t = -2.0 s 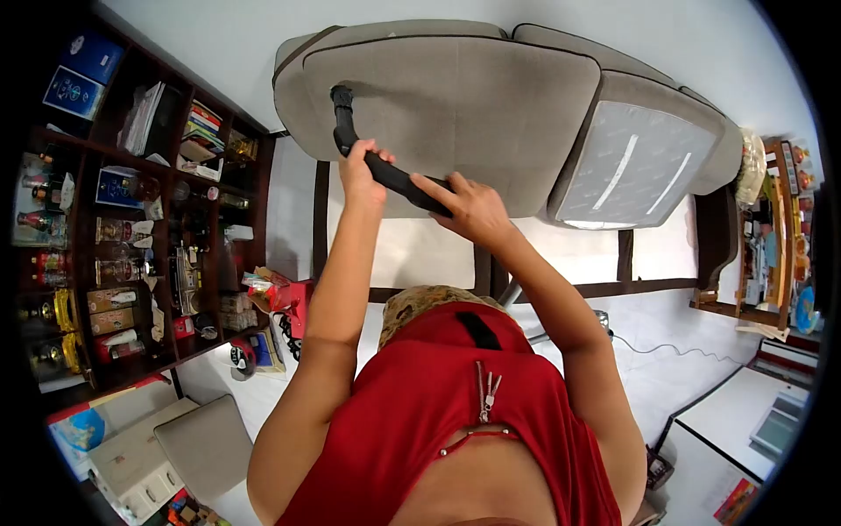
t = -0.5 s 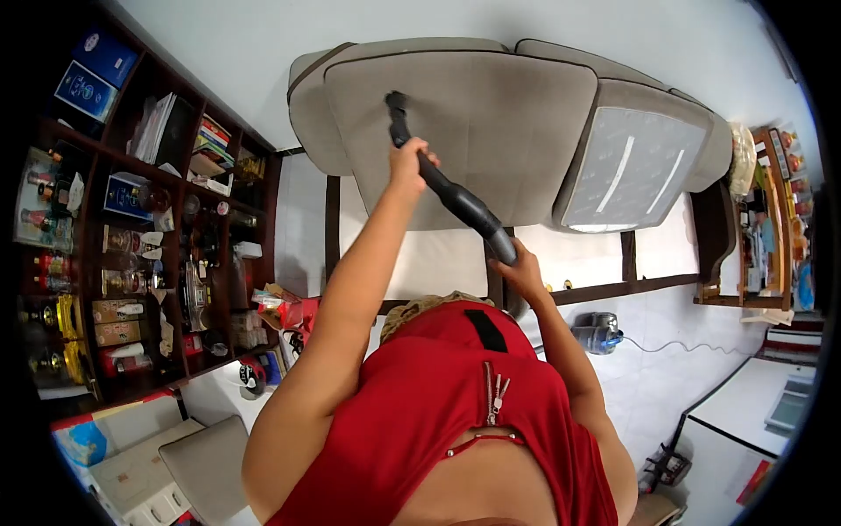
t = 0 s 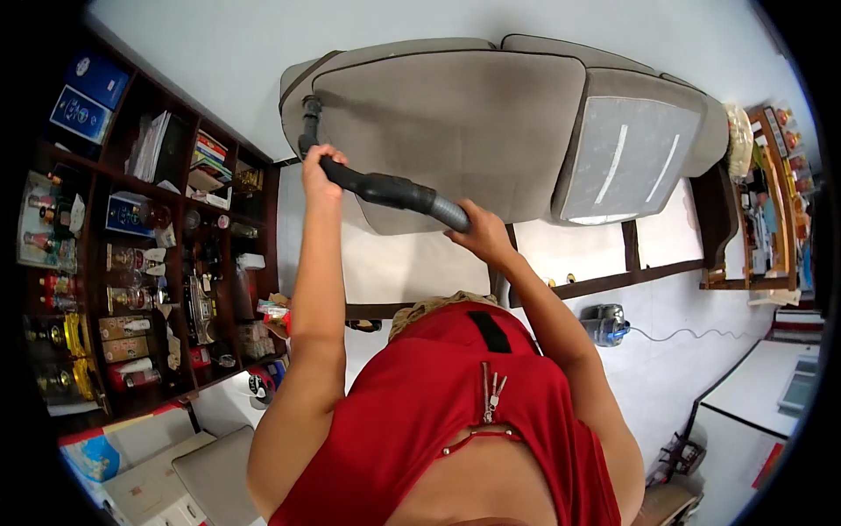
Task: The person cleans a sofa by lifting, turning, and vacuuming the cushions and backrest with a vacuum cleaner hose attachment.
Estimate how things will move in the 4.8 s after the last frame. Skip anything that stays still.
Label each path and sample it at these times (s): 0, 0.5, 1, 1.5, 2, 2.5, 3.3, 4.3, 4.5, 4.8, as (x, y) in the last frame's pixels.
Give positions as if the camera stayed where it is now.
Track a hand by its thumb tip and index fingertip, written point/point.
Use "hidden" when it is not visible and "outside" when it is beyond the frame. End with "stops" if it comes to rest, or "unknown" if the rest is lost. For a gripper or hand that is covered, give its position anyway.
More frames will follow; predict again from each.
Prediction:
vacuum hose with black handle and brush nozzle: (378, 188) (482, 165) (564, 185) (440, 144) (484, 144) (540, 144) (607, 150) (432, 155) (385, 167) (331, 185)
left hand: (325, 146)/(321, 152) (436, 108)/(430, 115) (546, 119)/(532, 112) (393, 84)/(387, 91) (448, 81)/(442, 84) (521, 79)/(508, 76) (625, 98)/(612, 86) (455, 83)/(445, 71) (397, 92)/(384, 85) (312, 117)/(306, 123)
right hand: (449, 234)/(457, 207) (525, 225)/(538, 207) (578, 249)/(589, 237) (492, 214)/(500, 192) (522, 218)/(532, 201) (559, 226)/(567, 212) (580, 224)/(587, 220) (445, 248)/(454, 225) (418, 257)/(426, 233) (392, 255)/(393, 230)

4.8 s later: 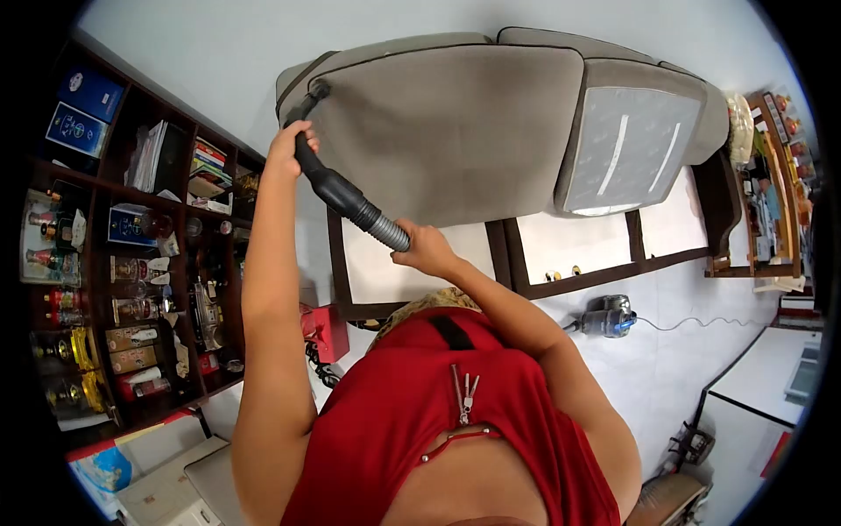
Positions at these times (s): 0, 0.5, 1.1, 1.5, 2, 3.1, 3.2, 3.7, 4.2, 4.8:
vacuum hose with black handle and brush nozzle: (331, 188) (382, 192) (433, 230) (388, 207) (439, 234) (543, 187) (537, 194) (493, 163) (560, 189) (530, 158)
left hand: (309, 121)/(304, 127) (334, 146)/(331, 152) (382, 172)/(371, 162) (340, 170)/(338, 178) (390, 186)/(380, 178) (491, 141)/(489, 147) (479, 146)/(478, 153) (428, 130)/(427, 137) (509, 135)/(505, 142) (465, 127)/(463, 134)
right hand: (396, 256)/(395, 231) (444, 241)/(452, 217) (487, 280)/(491, 256) (451, 247)/(453, 223) (493, 279)/(495, 253) (602, 226)/(607, 202) (598, 229)/(601, 203) (560, 197)/(563, 173) (618, 234)/(624, 208) (598, 182)/(598, 156)

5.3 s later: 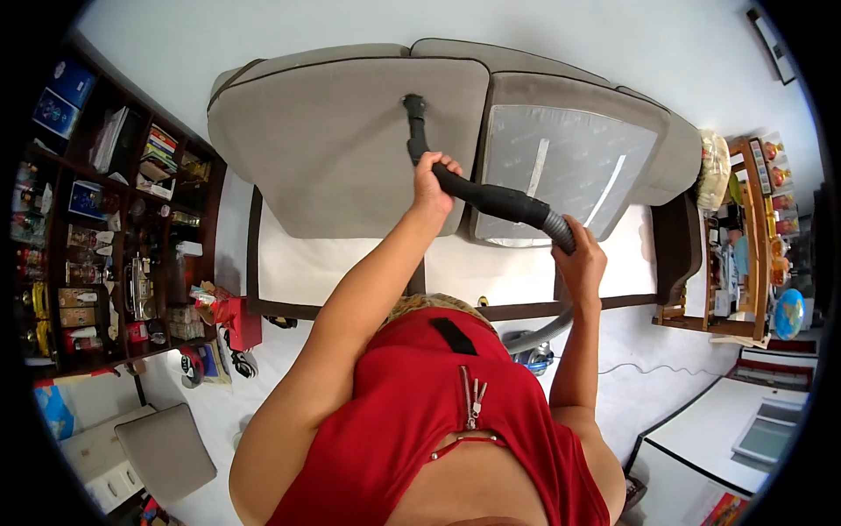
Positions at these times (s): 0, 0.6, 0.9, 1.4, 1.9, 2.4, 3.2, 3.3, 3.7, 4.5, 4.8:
vacuum hose with black handle and brush nozzle: (494, 200) (513, 214) (522, 214) (535, 214) (517, 252) (536, 186) (518, 251) (517, 256) (492, 228) (349, 243) (365, 226)
left hand: (439, 152)/(437, 159) (478, 141)/(471, 146) (502, 147)/(486, 138) (539, 150)/(514, 122) (529, 194)/(507, 170) (541, 131)/(507, 100) (526, 212)/(497, 184) (523, 214)/(493, 187) (503, 175)/(470, 143) (323, 194)/(320, 197) (335, 182)/(333, 188)
right hand: (559, 244)/(567, 217) (549, 268)/(559, 246) (541, 269)/(550, 253) (530, 257)/(553, 239) (508, 285)/(527, 265) (532, 214)/(554, 196) (507, 275)/(522, 263) (509, 281)/(525, 266) (483, 253)/(507, 233) (373, 267)/(365, 233) (389, 246)/(376, 215)

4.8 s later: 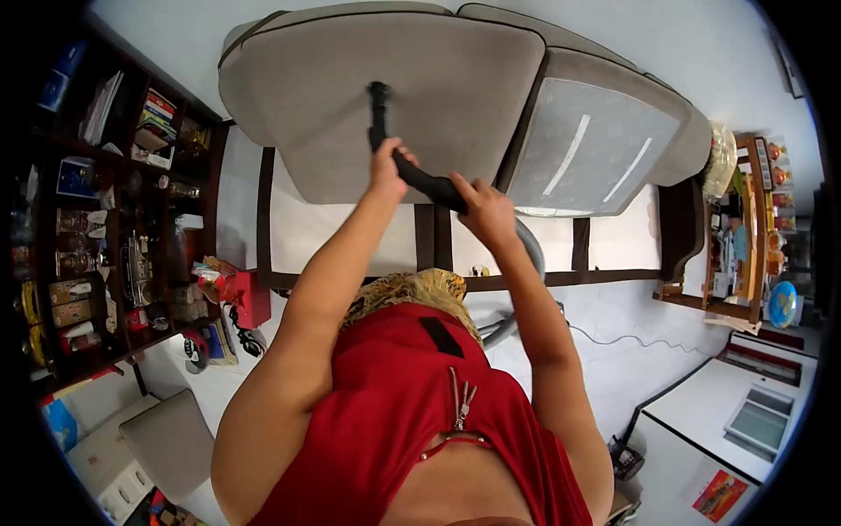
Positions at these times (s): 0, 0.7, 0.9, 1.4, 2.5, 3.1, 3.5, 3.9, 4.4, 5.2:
vacuum hose with black handle and brush nozzle: (435, 188) (352, 201) (302, 193) (358, 185) (284, 166) (407, 171) (428, 196) (350, 149) (507, 180) (514, 165)
left hand: (398, 138)/(395, 145) (299, 152)/(298, 160) (254, 156)/(255, 162) (309, 150)/(309, 156) (247, 136)/(245, 143) (355, 133)/(358, 142) (381, 131)/(380, 139) (294, 112)/(293, 119) (453, 127)/(451, 134) (456, 115)/(450, 122)
right hand: (462, 209)/(454, 176) (410, 236)/(409, 197) (361, 219)/(356, 183) (409, 213)/(408, 174) (332, 188)/(327, 152) (463, 207)/(469, 166) (487, 247)/(496, 206) (417, 180)/(417, 138) (552, 224)/(566, 192) (564, 202)/(573, 171)

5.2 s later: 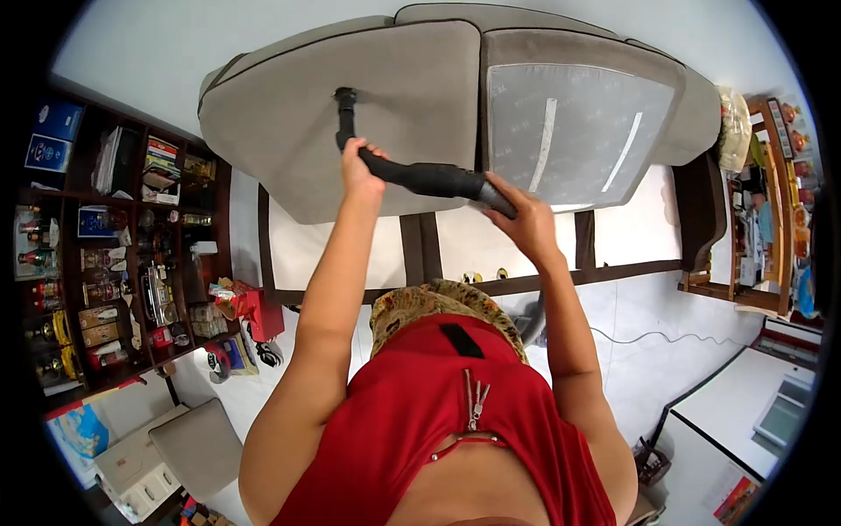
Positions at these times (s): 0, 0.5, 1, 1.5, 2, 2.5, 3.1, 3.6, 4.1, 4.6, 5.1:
vacuum hose with black handle and brush nozzle: (424, 179) (525, 213) (451, 201) (528, 211) (429, 209) (479, 229) (401, 203) (358, 229) (339, 204) (278, 229) (277, 213)
left hand: (363, 137)/(361, 145) (478, 152)/(476, 158) (394, 161)/(392, 169) (480, 160)/(478, 167) (374, 171)/(375, 178) (431, 171)/(429, 178) (351, 166)/(351, 172) (314, 184)/(315, 192) (298, 172)/(300, 178) (243, 196)/(246, 203) (247, 189)/(250, 194)
right hand: (488, 212)/(491, 174) (569, 263)/(582, 229) (511, 232)/(514, 198) (578, 253)/(586, 217) (493, 237)/(490, 200) (534, 269)/(538, 230) (457, 230)/(456, 193) (414, 260)/(407, 221) (385, 229)/(379, 192) (319, 251)/(305, 215) (307, 233)/(299, 199)

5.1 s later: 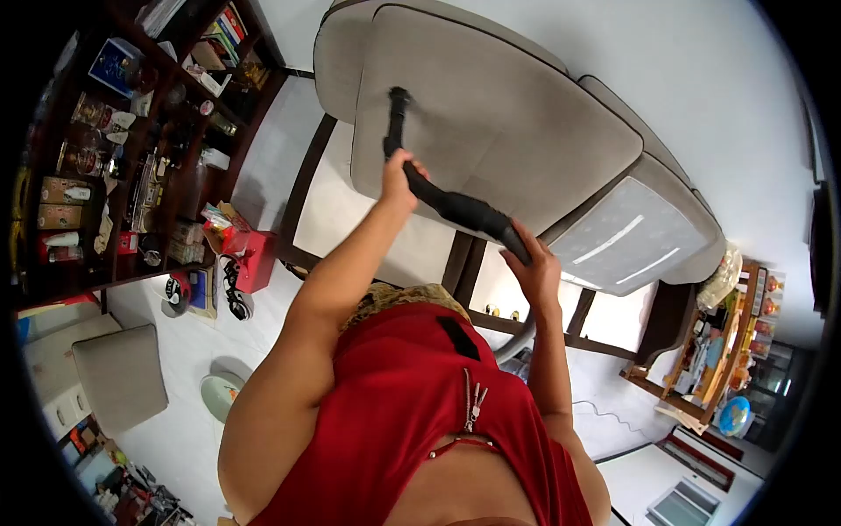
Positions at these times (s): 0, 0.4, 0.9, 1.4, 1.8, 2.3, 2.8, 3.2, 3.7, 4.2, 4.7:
vacuum hose with black handle and brush nozzle: (459, 209) (416, 210) (419, 189) (515, 253) (383, 197) (426, 200) (482, 255) (366, 195) (445, 233) (415, 232) (462, 221)
left hand: (409, 151)/(406, 158) (368, 145)/(367, 154) (373, 133)/(371, 139) (485, 179)/(482, 182) (342, 140)/(337, 146) (378, 149)/(376, 155) (447, 188)/(444, 193) (334, 147)/(334, 155) (409, 189)/(404, 190) (380, 180)/(374, 180) (423, 178)/(411, 175)
right hand: (504, 254)/(517, 221) (468, 259)/(477, 221) (464, 236)/(476, 202) (546, 315)/(564, 285) (435, 245)/(444, 208) (470, 246)/(481, 214) (520, 307)/(532, 276) (412, 235)/(412, 200) (487, 274)/(497, 245) (463, 276)/(470, 245) (504, 261)/(517, 235)

